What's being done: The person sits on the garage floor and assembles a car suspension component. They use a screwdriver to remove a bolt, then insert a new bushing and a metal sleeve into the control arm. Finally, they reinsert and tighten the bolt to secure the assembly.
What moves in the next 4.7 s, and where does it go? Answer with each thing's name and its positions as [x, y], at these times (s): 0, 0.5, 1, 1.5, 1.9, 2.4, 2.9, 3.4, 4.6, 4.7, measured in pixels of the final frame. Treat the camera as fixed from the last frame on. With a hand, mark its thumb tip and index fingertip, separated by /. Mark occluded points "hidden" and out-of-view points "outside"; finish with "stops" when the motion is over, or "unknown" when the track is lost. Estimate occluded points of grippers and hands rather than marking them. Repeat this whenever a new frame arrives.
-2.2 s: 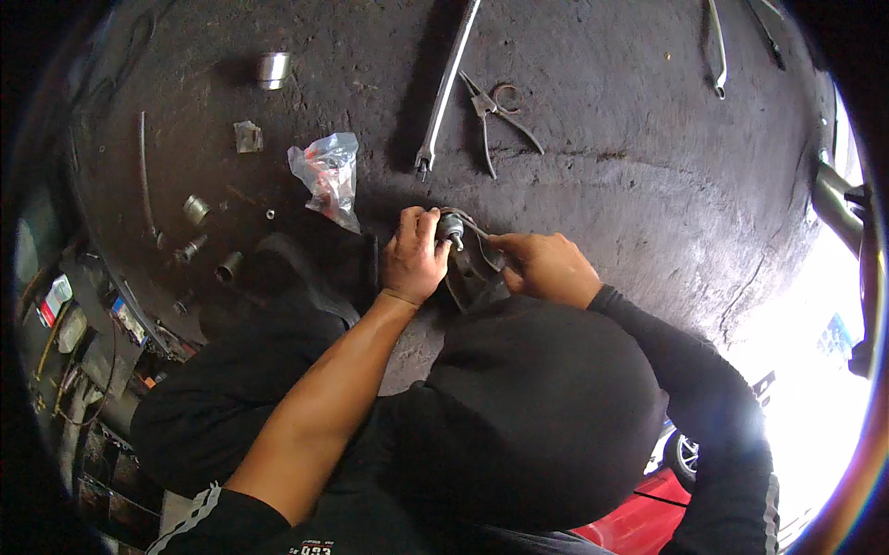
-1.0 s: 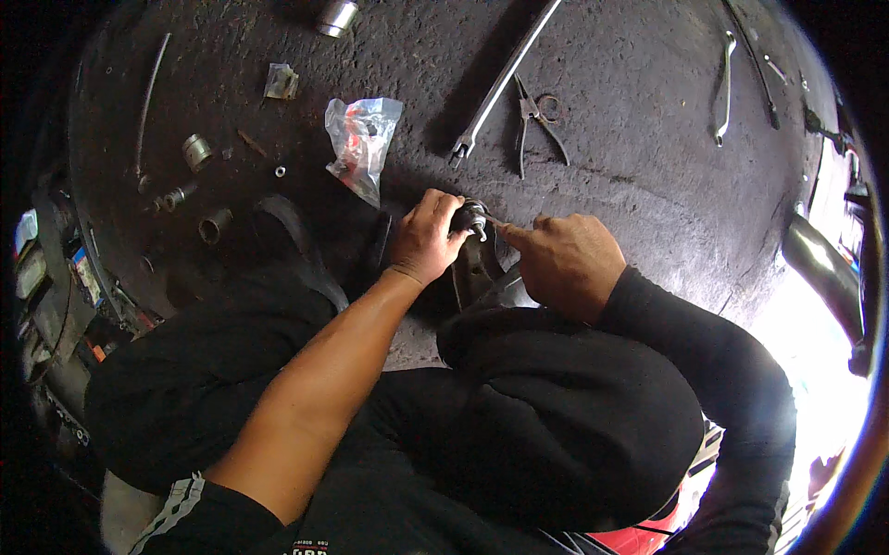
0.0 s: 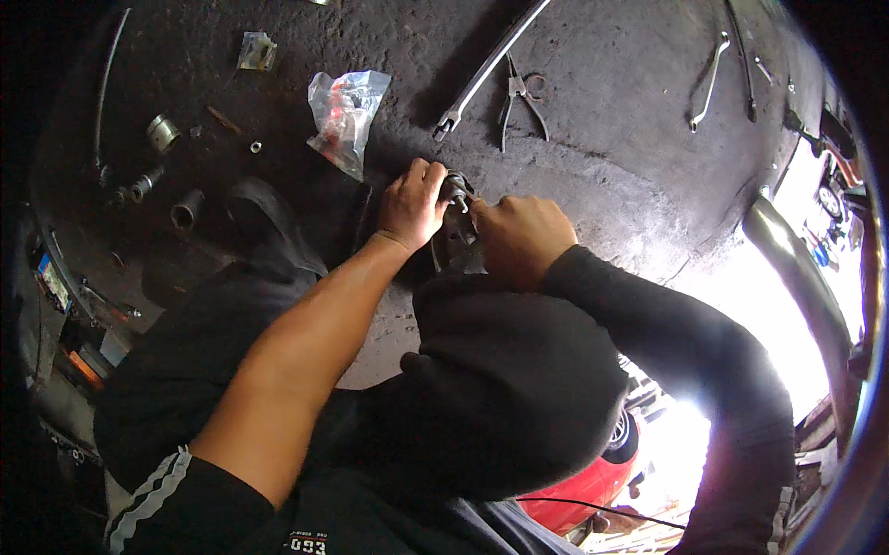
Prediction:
black-handled flat screwdriver: [474, 203] hidden hidden hidden [484, 200] [509, 223] [483, 228] [493, 222] [493, 211] [491, 211]
left hand: [442, 203]/[441, 178] [441, 199]/[441, 173] [439, 184]/[433, 173] [439, 181]/[433, 175] [435, 195]/[434, 174] [425, 193]/[441, 168] [425, 191]/[441, 171] [426, 192]/[442, 168] [422, 189]/[415, 179] [423, 189]/[415, 177]
right hand: [491, 243]/[489, 226] [470, 236]/[480, 236] [477, 239]/[479, 229] [469, 228]/[475, 225] [496, 226]/[489, 215] [525, 247]/[510, 226] [490, 250]/[482, 225] [505, 244]/[490, 216] [508, 241]/[495, 209] [508, 238]/[493, 206]

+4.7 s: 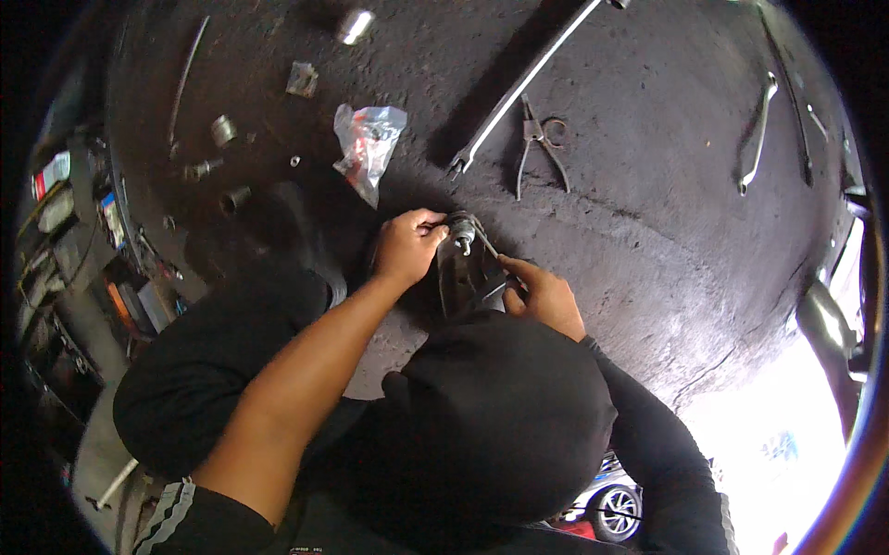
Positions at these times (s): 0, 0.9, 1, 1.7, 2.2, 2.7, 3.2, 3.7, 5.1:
black-handled flat screwdriver: [499, 259] [406, 228] [400, 228] [412, 262] [421, 258] [427, 257] [429, 258] [436, 245] [435, 233]
left hand: [443, 229]/[439, 217] [420, 234]/[436, 245] [405, 239]/[414, 249] [417, 273]/[419, 275] [420, 260]/[429, 266] [430, 264]/[430, 269] [430, 271]/[432, 250] [429, 257]/[437, 253] [431, 245]/[434, 229]
right hand: [511, 290]/[503, 255] [438, 268]/[446, 254] [463, 247]/[489, 232] [454, 224]/[470, 212] [453, 225]/[470, 210] [454, 224]/[470, 213] [454, 225]/[469, 215] [448, 231]/[459, 221] [474, 227]/[488, 224]

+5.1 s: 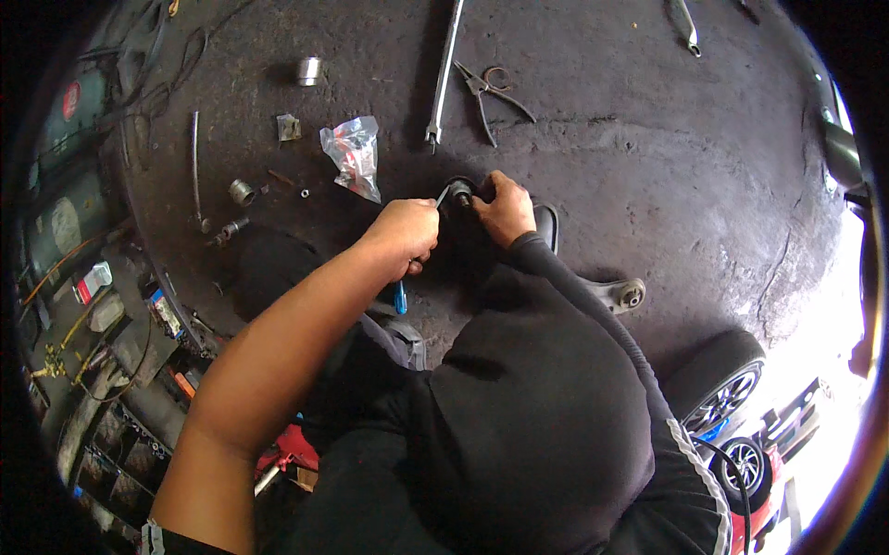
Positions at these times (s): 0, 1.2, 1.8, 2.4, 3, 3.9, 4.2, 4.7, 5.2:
black-handled flat screwdriver: [436, 205] [465, 224] [504, 231] [497, 227] [492, 220] [492, 218] stops
left hand: [434, 213]/[437, 205] [444, 198]/[457, 177] [443, 199]/[451, 178] [438, 201]/[448, 177] [440, 207]/[449, 182] stops
right hand: [475, 194]/[488, 188] [468, 263]/[463, 255] [514, 242]/[504, 224] [508, 235]/[495, 220] [498, 224]/[486, 214] [500, 223]/[492, 221] [497, 225]/[488, 222] [496, 222]/[490, 218] [492, 219]/[487, 213]

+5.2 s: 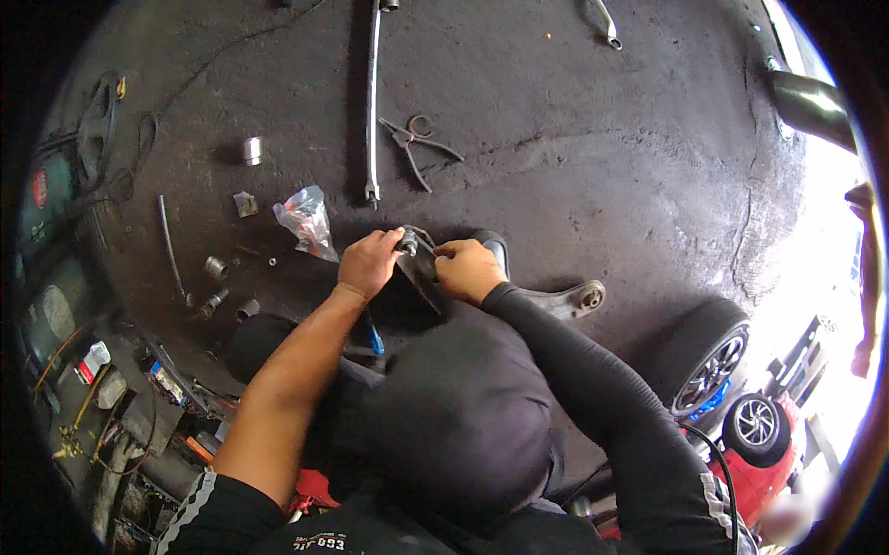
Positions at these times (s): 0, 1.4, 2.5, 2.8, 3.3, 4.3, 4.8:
black-handled flat screwdriver: [435, 254] [446, 242] [457, 264] [448, 259] [450, 260] stops
blue-handled screwdriver: [372, 330] [372, 330] [372, 330] [372, 330] [372, 330] [365, 302] [380, 325]
left hand: [398, 255]/[400, 231] [403, 236]/[403, 218] [383, 239]/[399, 221] [382, 231]/[400, 216] [380, 226]/[378, 211] [374, 296]/[360, 291] [381, 313]/[384, 300]
right hand: [439, 259]/[436, 253] [457, 229]/[453, 232] [471, 270]/[466, 251] [461, 265]/[455, 250] [460, 270]/[454, 254] [464, 279]/[459, 257] [464, 280]/[459, 257]

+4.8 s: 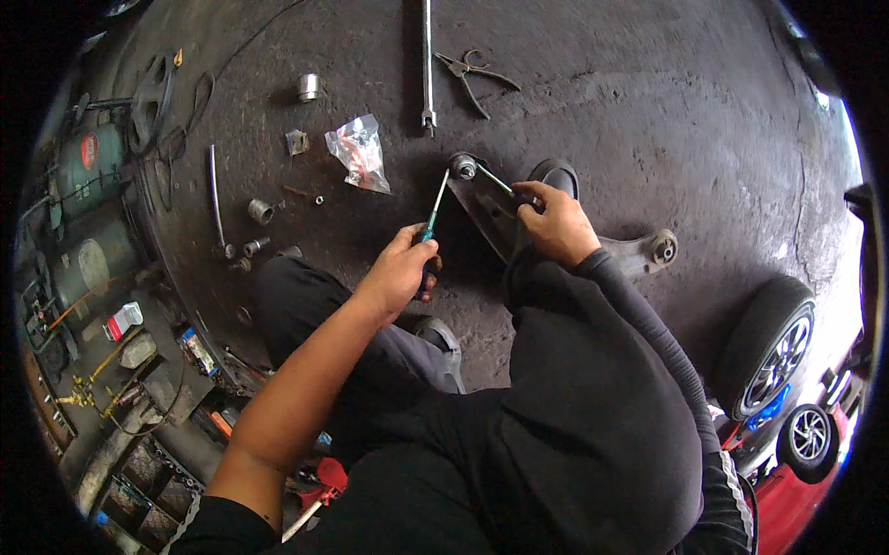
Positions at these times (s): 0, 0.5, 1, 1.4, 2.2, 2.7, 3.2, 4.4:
black-handled flat screwdriver: [513, 191] [513, 188] [507, 184] [502, 185] [494, 188] [493, 195] [498, 181] [483, 176]
blue-handled screwdriver: [429, 229] [428, 227] [428, 214] [429, 201] [441, 201] [445, 224] [438, 192] [443, 192]
left hand: [433, 240]/[437, 233] [428, 235]/[436, 232] [422, 221]/[427, 225] [422, 216]/[430, 221] [440, 230]/[435, 235] [443, 241]/[445, 251] [442, 206]/[450, 223] [456, 213]/[460, 237]
right hand: [528, 205]/[521, 187] [529, 201]/[522, 183] [517, 196]/[512, 184] [507, 204]/[506, 190] [495, 211]/[504, 205] [492, 219]/[500, 206] [498, 194]/[503, 188] [485, 188]/[493, 190]

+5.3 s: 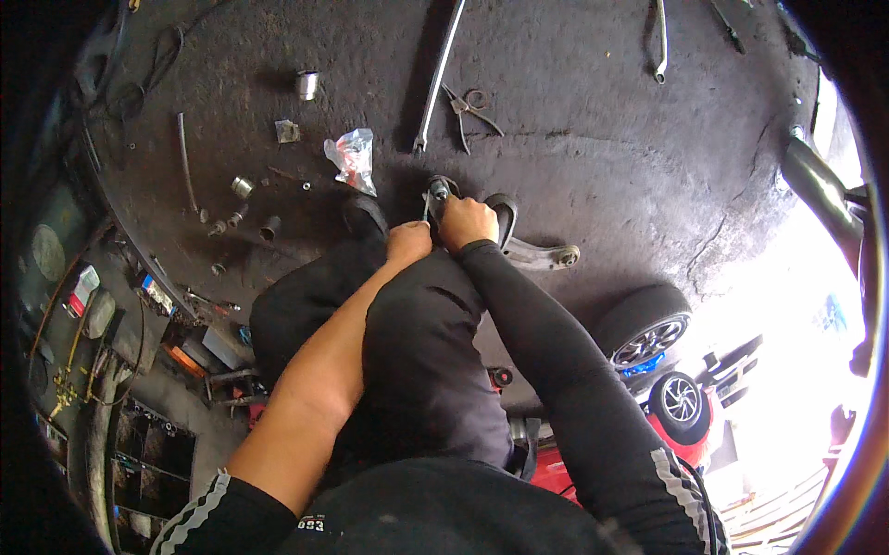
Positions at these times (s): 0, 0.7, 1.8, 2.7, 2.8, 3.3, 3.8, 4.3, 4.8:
black-handled flat screwdriver: [447, 197] [450, 200] [455, 216] [443, 210] [444, 211] hidden hidden hidden hidden
left hand: [425, 231]/[425, 232] [420, 219]/[422, 229] [417, 207]/[415, 214] [411, 204]/[408, 211] [411, 204]/[409, 210] [413, 205]/[414, 214] [415, 207]/[420, 220] [415, 210]/[420, 223] [411, 205]/[415, 217]
right hand: [447, 212]/[451, 212] [451, 216]/[453, 212] [457, 227]/[454, 221] [443, 223]/[437, 217] [442, 224]/[436, 218] [439, 221]/[436, 220] [434, 220]/[431, 220] stops

